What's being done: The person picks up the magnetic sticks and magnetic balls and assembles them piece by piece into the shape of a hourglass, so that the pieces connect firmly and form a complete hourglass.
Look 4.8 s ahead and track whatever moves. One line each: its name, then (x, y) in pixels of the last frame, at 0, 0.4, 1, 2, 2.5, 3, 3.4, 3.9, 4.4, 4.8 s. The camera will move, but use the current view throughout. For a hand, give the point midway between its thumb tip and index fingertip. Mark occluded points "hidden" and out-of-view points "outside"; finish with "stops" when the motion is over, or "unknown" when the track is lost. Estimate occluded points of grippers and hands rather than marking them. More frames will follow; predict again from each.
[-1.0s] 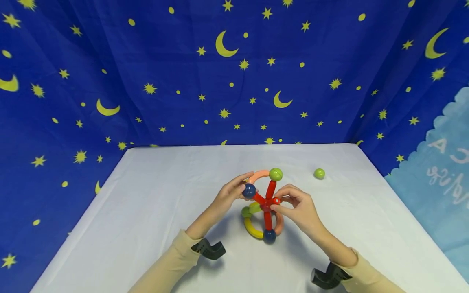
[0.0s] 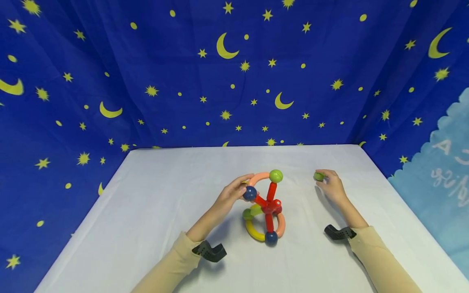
green magnetic ball: (319, 176) (320, 178) (297, 176) (278, 201) stops
yellow curved magnetic stick: hidden hidden hidden hidden hidden hidden hidden hidden (261, 194) (286, 194)
right hand: (317, 176) (320, 180) (296, 176) (275, 202) (286, 184) (267, 173) (246, 188) (247, 193) (257, 193) (284, 196)

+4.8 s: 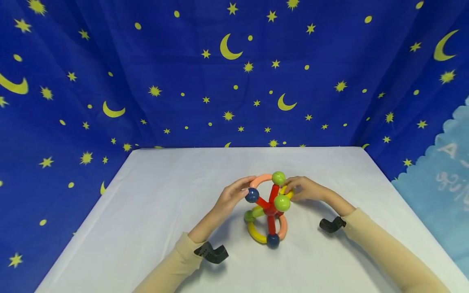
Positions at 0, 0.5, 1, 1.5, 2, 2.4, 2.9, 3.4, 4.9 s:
yellow curved magnetic stick: (289, 195) (301, 198) (293, 193) (296, 195) (292, 190) stops
yellow curved magnetic stick: (283, 190) (292, 184) (292, 184) (292, 184) hidden hidden hidden (300, 191) (263, 206)
right hand: (287, 198) (299, 198) (294, 195) (296, 192) (291, 182) (293, 179) (291, 184) (294, 190) (259, 207)

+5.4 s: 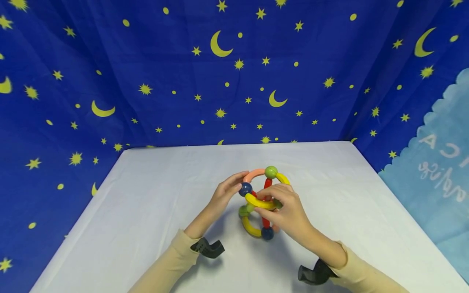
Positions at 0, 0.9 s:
right hand: (254, 204) (276, 186)

